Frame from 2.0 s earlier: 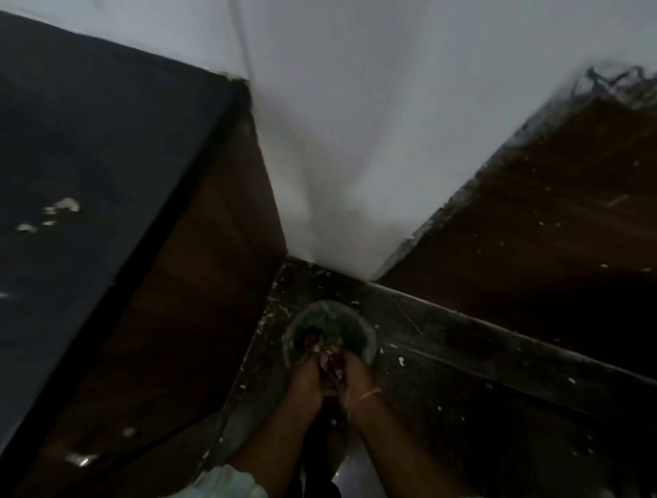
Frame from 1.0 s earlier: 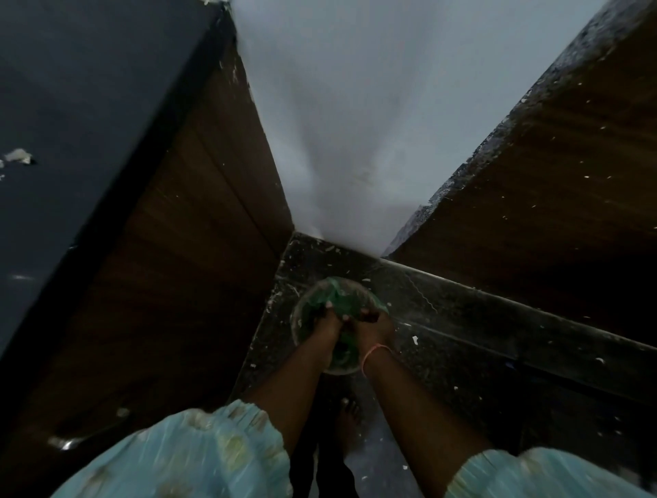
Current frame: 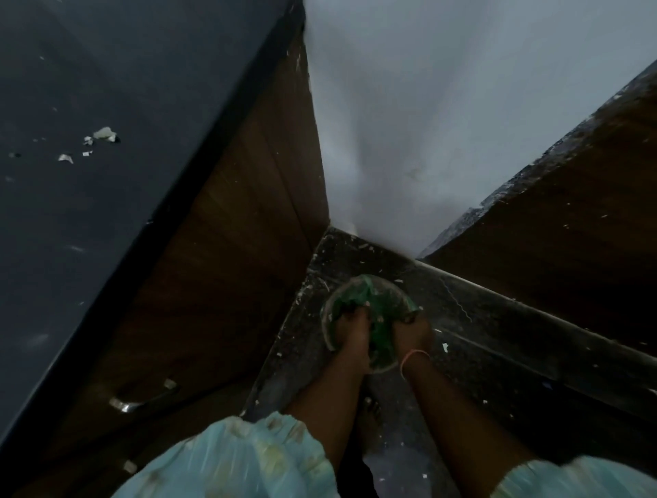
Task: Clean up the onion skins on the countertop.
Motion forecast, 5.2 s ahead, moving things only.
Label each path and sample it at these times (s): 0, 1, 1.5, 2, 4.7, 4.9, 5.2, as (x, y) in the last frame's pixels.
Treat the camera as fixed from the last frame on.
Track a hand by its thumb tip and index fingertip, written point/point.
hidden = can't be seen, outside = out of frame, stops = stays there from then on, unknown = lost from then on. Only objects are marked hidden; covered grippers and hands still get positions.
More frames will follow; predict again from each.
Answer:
small pale onion skin scraps: (100, 138) hidden hidden (21, 164) hidden (366, 312) (366, 312)
left hand: (368, 304)/(366, 318) outside outside outside unknown
right hand: (389, 322)/(395, 316) outside/(43, 102) outside (1, 192)/outside unknown

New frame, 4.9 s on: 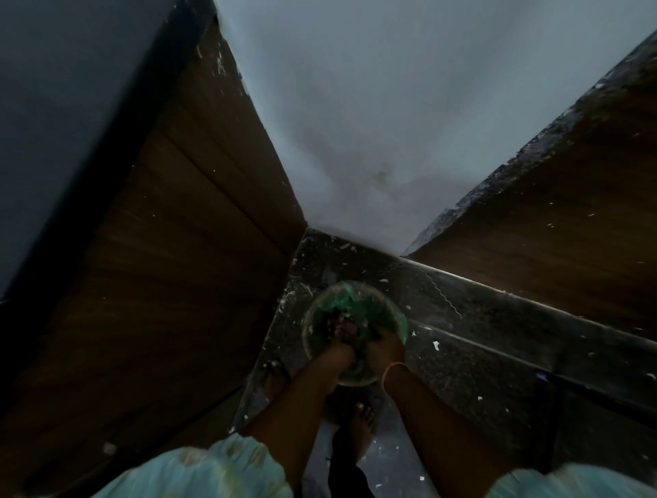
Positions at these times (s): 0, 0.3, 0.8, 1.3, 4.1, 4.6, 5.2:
left hand: (344, 345)/(339, 344) (353, 329)/(345, 330) (347, 243)/(359, 236) outside (352, 328)/(346, 333) (284, 264)/(297, 237) unknown
right hand: (363, 340)/(369, 330) (359, 330)/(362, 337) (354, 237)/(345, 231) outside (351, 331)/(358, 338) (335, 266)/(332, 259) outside

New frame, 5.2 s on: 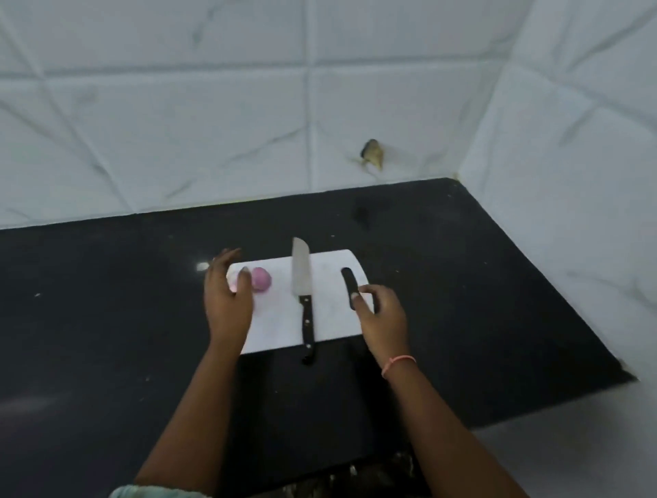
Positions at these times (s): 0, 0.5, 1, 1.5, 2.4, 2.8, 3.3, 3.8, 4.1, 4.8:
white cutting board: (298, 301) (299, 300) (312, 289) (318, 285) stops
black-handled knife: (305, 296) (306, 295) (336, 280) (340, 275) stops
purple peeled onion: (260, 279) (260, 279) (260, 279) (284, 264) (274, 260) stops
pale pink peeled onion: (236, 281) (241, 282) (261, 279) (278, 279) stops
pink onion with dark root: hidden (240, 299) (266, 294) (278, 295) (281, 300) stops
left hand: (241, 276)/(240, 255) (251, 293)/(231, 269) (280, 286)/(255, 270) (291, 281)/(271, 271) (273, 304)/(263, 275) (258, 293)/(255, 278) (265, 293)/(263, 293) (268, 294)/(263, 288) (269, 294)/(266, 291) (257, 272)/(261, 268)
right hand: (354, 295)/(357, 291) (300, 304)/(312, 274) (333, 289)/(339, 264) (327, 268)/(329, 248) (355, 242)/(359, 226) (360, 271)/(359, 258) (360, 270)/(358, 260) (274, 273)/(271, 266) (275, 275)/(271, 267) (274, 265)/(270, 250)

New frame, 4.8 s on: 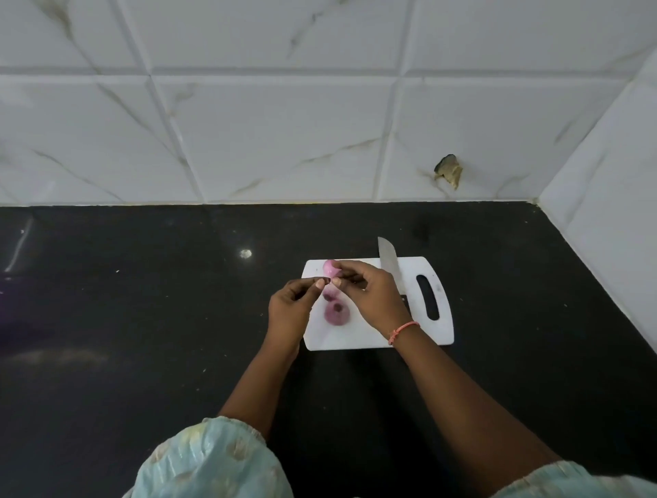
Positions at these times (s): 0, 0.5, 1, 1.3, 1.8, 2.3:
left hand: (320, 283)/(324, 280) (482, 375)/(492, 373) (473, 456)/(470, 462) (350, 383)/(364, 378) (409, 399)/(424, 400) outside
right hand: (338, 279)/(335, 263) (501, 380)/(501, 369) (481, 454)/(477, 441) (395, 400)/(399, 390) (456, 414)/(458, 421) outside

